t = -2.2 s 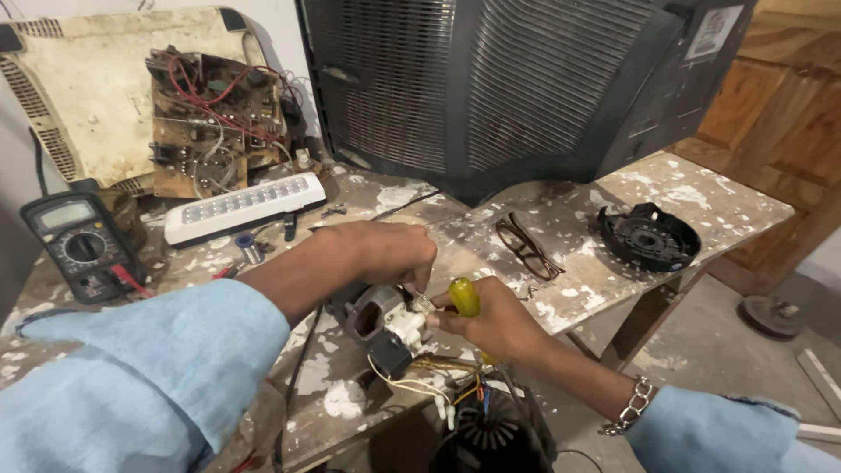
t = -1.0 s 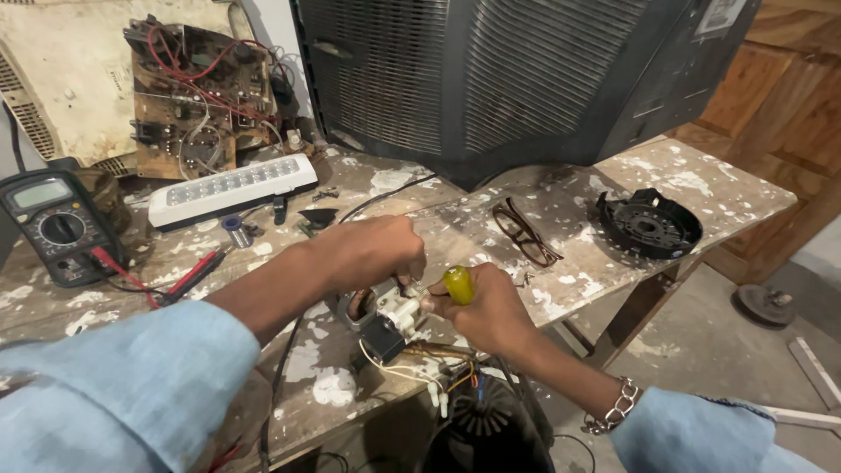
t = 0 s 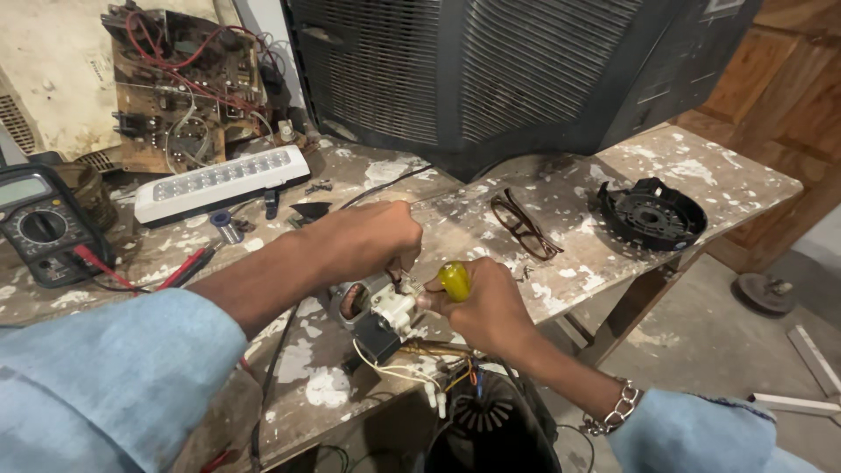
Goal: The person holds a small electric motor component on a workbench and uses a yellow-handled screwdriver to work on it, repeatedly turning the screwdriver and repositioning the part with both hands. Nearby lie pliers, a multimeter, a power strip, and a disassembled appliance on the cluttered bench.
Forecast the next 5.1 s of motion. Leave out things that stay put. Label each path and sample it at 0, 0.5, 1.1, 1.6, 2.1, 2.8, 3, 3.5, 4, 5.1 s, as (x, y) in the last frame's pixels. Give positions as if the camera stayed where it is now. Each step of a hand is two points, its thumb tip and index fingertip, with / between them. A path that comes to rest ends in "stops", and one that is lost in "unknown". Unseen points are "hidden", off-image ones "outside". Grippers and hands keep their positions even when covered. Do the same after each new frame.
left hand: (389, 262)/(391, 265) (391, 255)/(400, 258) (392, 266)/(400, 268) (391, 256)/(407, 263) (384, 267)/(410, 270) (377, 264)/(399, 269) (389, 265)/(418, 267) (391, 258)/(418, 259) (381, 264)/(398, 271) (395, 266)/(416, 274)

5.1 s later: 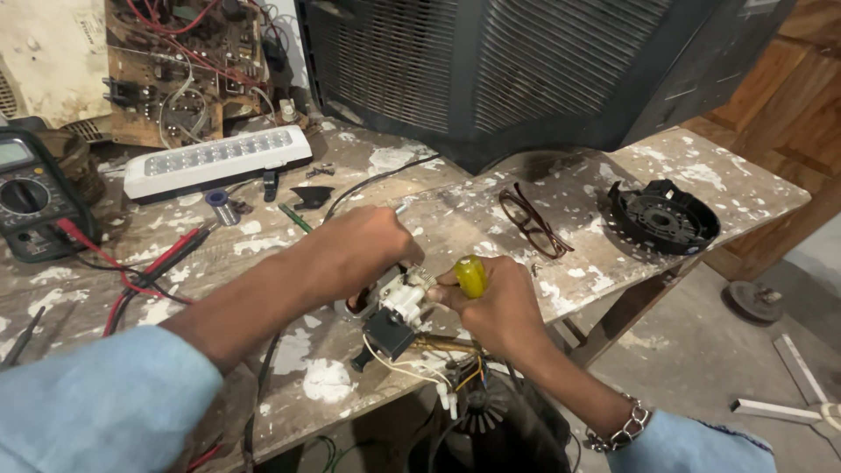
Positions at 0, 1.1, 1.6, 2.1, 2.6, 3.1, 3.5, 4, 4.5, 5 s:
yellow-handled screwdriver: (470, 276) (474, 268) (596, 227) (561, 292) (519, 321) (476, 312) (483, 305) (484, 300) (480, 281) (486, 285)
small electric motor with white plastic end: (392, 304) (392, 304) (385, 297) (388, 288) (373, 280) (362, 264) stops
left hand: (396, 257)/(417, 266) (397, 258)/(406, 261) (379, 230)/(385, 221) (400, 254)/(380, 218) (373, 241)/(365, 210) (360, 225)/(359, 200) (357, 229)/(359, 205) stops
right hand: (433, 293)/(441, 295) (434, 296)/(442, 293) (541, 230)/(551, 230) (581, 319)/(568, 288) (542, 345)/(530, 315) (492, 338)/(486, 308) (500, 330)/(495, 298) (500, 335)/(495, 302) (526, 281)/(528, 327) (528, 322)/(503, 278)

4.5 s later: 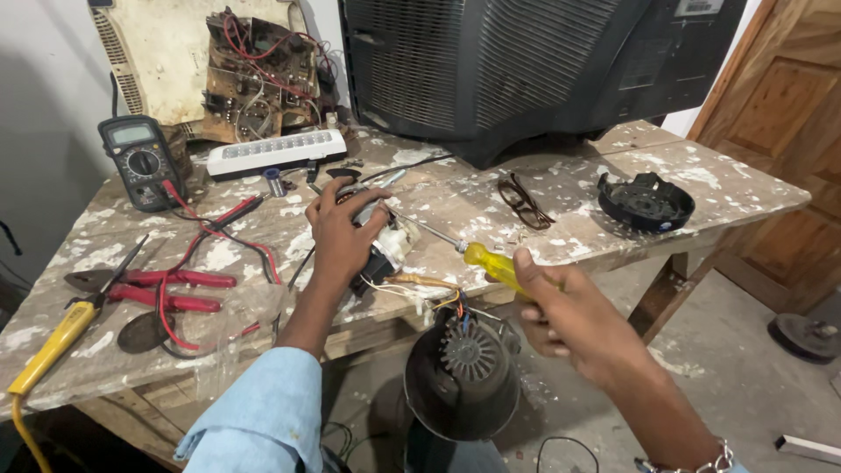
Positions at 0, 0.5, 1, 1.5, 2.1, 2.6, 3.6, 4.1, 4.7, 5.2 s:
yellow-handled screwdriver: (478, 255) (480, 254) (473, 266) (471, 267) (477, 243) (486, 256) (492, 253) (492, 273) (467, 275) (481, 269)
left hand: (383, 214)/(385, 197) (384, 215)/(386, 198) (383, 217)/(385, 198) (384, 213)/(385, 196) (383, 211)/(386, 195) (399, 215)/(408, 207) (393, 219)/(415, 207) (388, 203)/(386, 209) (393, 207)/(400, 210) (381, 204)/(403, 204)
right hand: (517, 253)/(522, 300) (516, 288)/(494, 247) (487, 287)/(498, 275) (482, 291)/(485, 257) (503, 260)/(489, 229) (495, 271)/(497, 252) (485, 269)/(485, 277) (505, 291)/(495, 270) (473, 284)/(473, 259) (490, 278)/(490, 263)

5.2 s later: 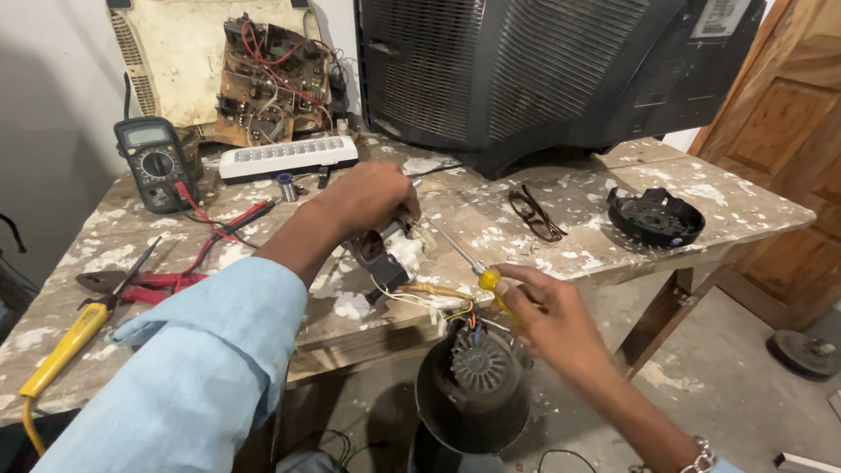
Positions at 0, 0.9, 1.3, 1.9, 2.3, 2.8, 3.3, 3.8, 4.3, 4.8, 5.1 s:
left hand: (389, 211)/(411, 211) (410, 207)/(408, 214) (401, 192)/(405, 207) (413, 227)/(426, 220) (415, 232)/(433, 225) (408, 226)/(430, 222) (408, 227)/(435, 208) (398, 224)/(427, 215) (400, 227)/(424, 215) (406, 226)/(425, 216) (414, 219)/(414, 219)
right hand: (499, 288)/(498, 273) (502, 291)/(497, 275) (506, 260)/(495, 273) (526, 292)/(502, 250) (509, 307)/(495, 260) (522, 275)/(507, 305) (515, 295)/(497, 270) (504, 295)/(514, 277) (505, 286)/(509, 267) (528, 304)/(486, 270) (505, 289)/(507, 290)

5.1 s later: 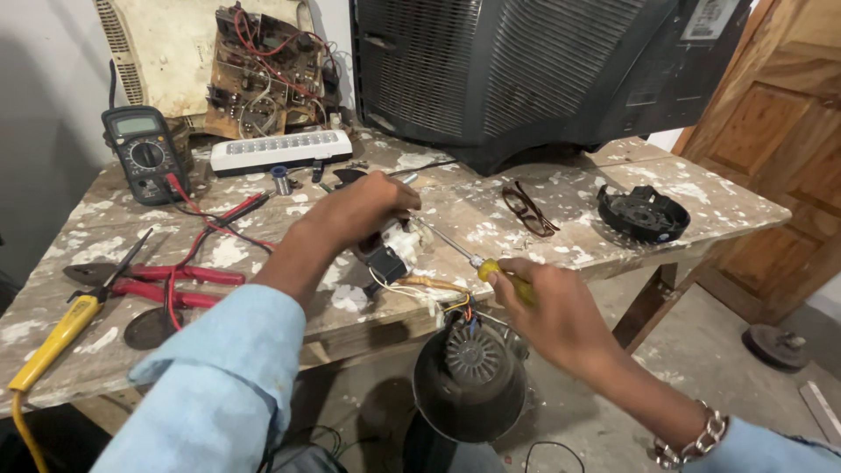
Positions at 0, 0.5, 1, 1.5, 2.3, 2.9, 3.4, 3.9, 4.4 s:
yellow-handled screwdriver: (488, 269) (484, 261) (474, 287) (455, 200) (439, 205) (443, 207) (438, 210) (439, 210) (492, 265)
left hand: (408, 214)/(408, 213) (391, 209)/(400, 217) (388, 214)/(393, 218) (390, 214)/(399, 205) (390, 205)/(410, 209) (399, 209)/(399, 212) (401, 207)/(400, 205) (392, 215)/(394, 218) (397, 205)/(400, 195)
right hand: (497, 283)/(499, 284) (498, 275)/(487, 248) (487, 313)/(471, 270) (429, 226)/(452, 245) (424, 232)/(424, 235) (424, 235)/(425, 239) (419, 236)/(422, 237) (421, 232)/(422, 240) (499, 286)/(500, 263)

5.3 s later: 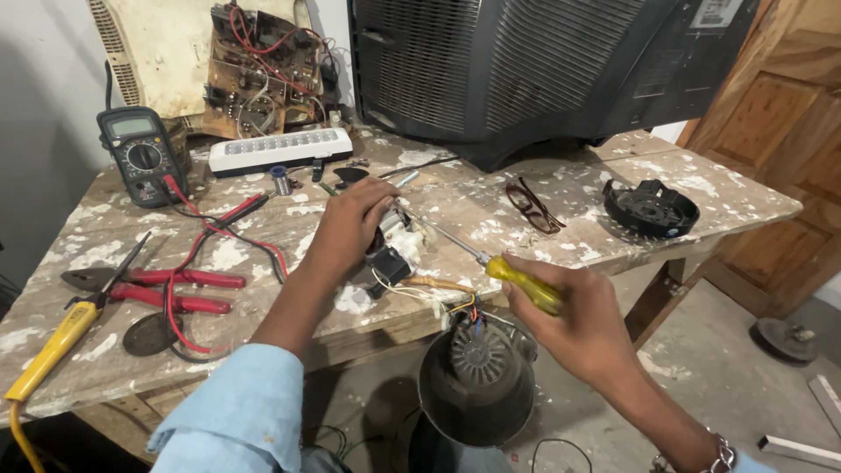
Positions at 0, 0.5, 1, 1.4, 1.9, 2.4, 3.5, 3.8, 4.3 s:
left hand: (387, 204)/(392, 196) (391, 200)/(398, 190) (405, 220)/(421, 222) (408, 219)/(427, 213) (399, 217)/(408, 201) (396, 210)/(415, 203) (403, 207)/(414, 203) (405, 210)/(417, 204) (397, 211)/(403, 217)
right hand: (515, 298)/(510, 266) (533, 278)/(484, 249) (507, 292)/(495, 242) (511, 270)/(521, 295) (506, 286)/(510, 253) (516, 282)/(519, 252) (501, 276)/(511, 256) (539, 294)/(499, 249) (510, 278)/(498, 255)

